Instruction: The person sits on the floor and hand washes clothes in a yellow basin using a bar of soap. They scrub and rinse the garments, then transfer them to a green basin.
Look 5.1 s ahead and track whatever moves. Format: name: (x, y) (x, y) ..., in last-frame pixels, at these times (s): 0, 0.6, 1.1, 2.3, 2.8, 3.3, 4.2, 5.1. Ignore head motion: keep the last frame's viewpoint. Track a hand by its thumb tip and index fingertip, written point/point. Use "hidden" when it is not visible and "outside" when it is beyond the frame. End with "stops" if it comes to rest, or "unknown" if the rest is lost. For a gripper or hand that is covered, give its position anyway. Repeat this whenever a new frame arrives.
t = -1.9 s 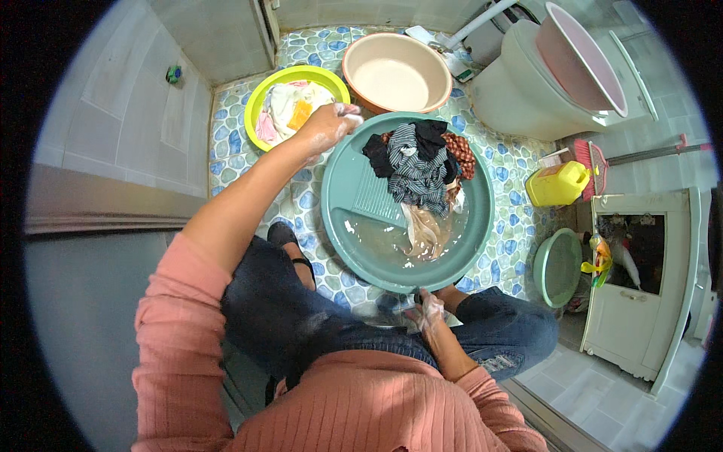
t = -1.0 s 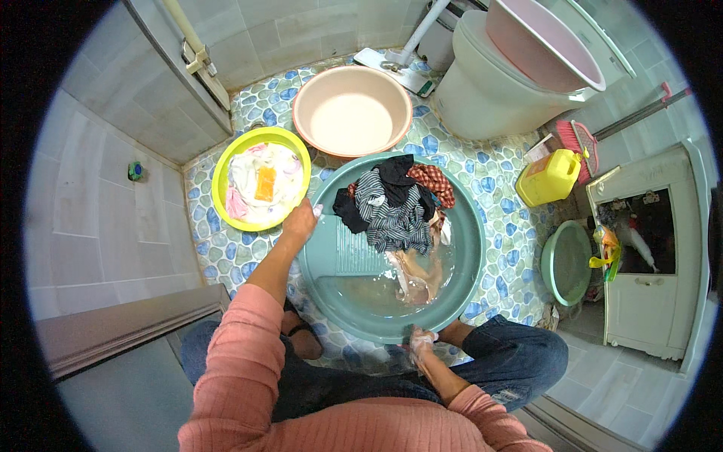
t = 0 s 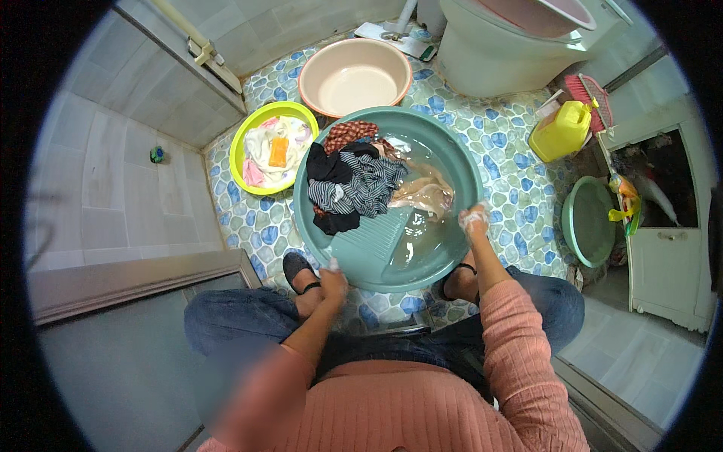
orange-yellow soap bar: (278, 151) (278, 151) (278, 151) (278, 151) (278, 151) (278, 151) (278, 149) (289, 132)
beige garment with pink patch: (424, 193) (416, 196) (404, 197) (389, 223) (415, 244) (388, 226) (370, 238) (357, 231)
left hand: (340, 263)/(326, 267) (359, 267)/(364, 266) (352, 233)/(354, 228) (369, 232)/(369, 227) (411, 271)/(415, 259) (308, 217)/(317, 217) (286, 162)/(283, 143) (296, 142)/(289, 130)
right hand: (463, 212)/(477, 207) (414, 226)/(416, 209) (402, 190)/(399, 196) (414, 226)/(423, 215) (432, 222)/(421, 209) (415, 206)/(393, 187) (364, 262)/(360, 235) (378, 205)/(377, 198)

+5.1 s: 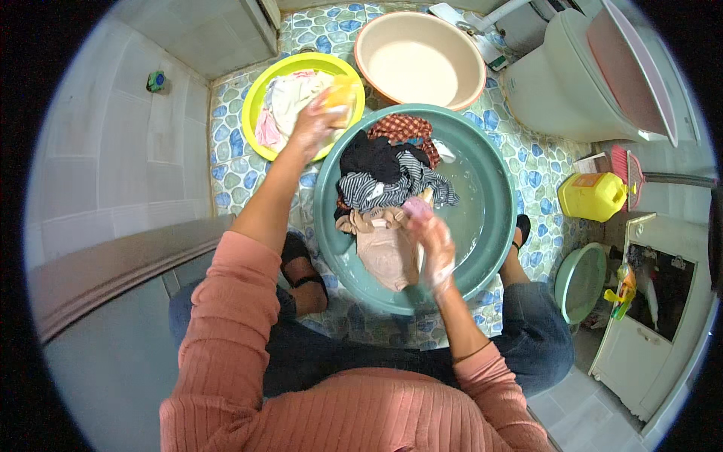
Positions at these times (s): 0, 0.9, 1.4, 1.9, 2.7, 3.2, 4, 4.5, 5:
orange-yellow soap bar: (338, 95) (430, 259) (415, 262) (420, 257) (430, 246) (438, 243) (424, 271) (380, 262) (384, 259)
white and pale blue patterned garment: (443, 151) (443, 151) (438, 158) (411, 150) (476, 92) (453, 164) (439, 155) stops
left hand: (345, 113)/(338, 93) (414, 205)/(428, 182) (428, 177)/(437, 164) (394, 149)/(400, 138) (499, 78)/(520, 59) (398, 162)/(380, 138) (387, 229)/(409, 220) (409, 246)/(419, 231) (391, 231)/(415, 231)
right hand: (422, 227)/(417, 212) (421, 250)/(425, 242) (406, 253)/(407, 249) (416, 244)/(412, 245) (429, 232)/(426, 230) (418, 243)/(426, 236) (406, 294)/(415, 260) (375, 283)/(392, 243) (380, 273)/(388, 242)

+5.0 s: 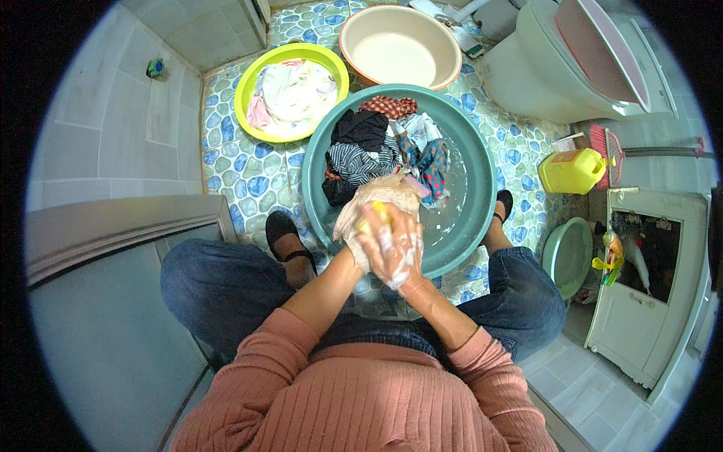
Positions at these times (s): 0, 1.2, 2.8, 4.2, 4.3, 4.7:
orange-yellow soap bar: (376, 217) (399, 195) (458, 190) (412, 194) (413, 194) (454, 182)
beige garment with pink patch: (372, 212) (387, 224) (405, 214) (383, 197) (381, 195) (395, 201)
left hand: (382, 199)/(404, 199) (432, 225)/(434, 201) (446, 215)/(443, 199) (393, 187)/(416, 184) (391, 186)/(413, 181) (392, 185)/(413, 177)
right hand: (373, 231)/(380, 200) (393, 202)/(405, 178) (444, 185)/(450, 176) (404, 204)/(420, 178) (403, 208)/(420, 182) (439, 173)/(457, 167)

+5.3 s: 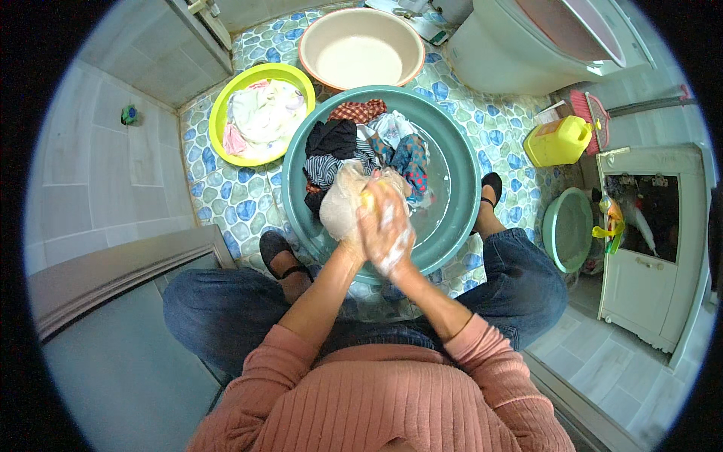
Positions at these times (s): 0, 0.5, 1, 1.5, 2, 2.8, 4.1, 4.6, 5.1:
orange-yellow soap bar: (369, 202) (388, 163) (392, 182) (398, 191) (352, 197) (378, 194) (364, 208) (387, 182) (420, 214)
left hand: (368, 198)/(381, 191) (368, 182)/(378, 168) (333, 199)/(347, 191) (357, 184)/(372, 180) (349, 192)/(371, 181) (354, 194)/(379, 181) (355, 209)/(375, 196) (357, 193)/(382, 180) (337, 192)/(368, 182)
right hand: (371, 204)/(383, 176) (390, 200)/(399, 181) (377, 181)/(400, 172) (387, 187)/(407, 174) (351, 213)/(352, 181) (371, 196)/(382, 175) (358, 219)/(365, 188) (380, 192)/(391, 170) (421, 199)/(408, 193)

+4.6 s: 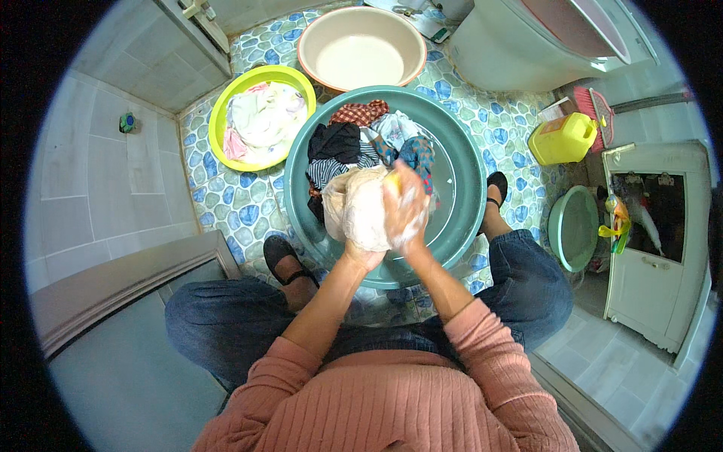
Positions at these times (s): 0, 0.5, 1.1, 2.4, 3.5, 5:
orange-yellow soap bar: (393, 185) (427, 216) (455, 187) (424, 215) (386, 188) (374, 198)
beige garment with pink patch: (359, 207) (369, 205) (379, 210) (348, 202) (345, 212) (339, 210)
left hand: (363, 197)/(388, 183) (342, 196)/(373, 185) (368, 247)/(370, 242) (333, 175)/(353, 165) (351, 194)/(371, 176) (360, 190)/(378, 173)
right hand: (386, 195)/(397, 172) (427, 201)/(414, 195) (441, 193)/(443, 154) (417, 192)/(418, 190) (377, 192)/(385, 172) (373, 204)/(384, 176)

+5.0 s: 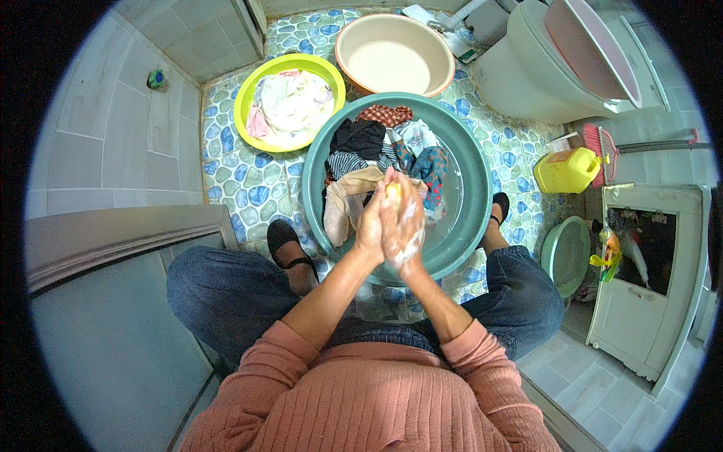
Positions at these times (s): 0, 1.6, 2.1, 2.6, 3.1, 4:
orange-yellow soap bar: (393, 194) (436, 232) (419, 238) (410, 206) (399, 217) (396, 228)
beige garment with pink patch: (356, 201) (383, 207) (382, 206) (366, 203) stops
left hand: (380, 185)/(397, 173) (421, 223)/(403, 185) (389, 199)/(406, 199) (393, 210)/(413, 208) (396, 211)/(414, 209) (383, 212)/(410, 217)
right hand: (392, 200)/(404, 176) (439, 215)/(427, 200) (420, 214)/(417, 208) (400, 210)/(417, 191) (400, 220)/(412, 196) (390, 238)/(408, 209)

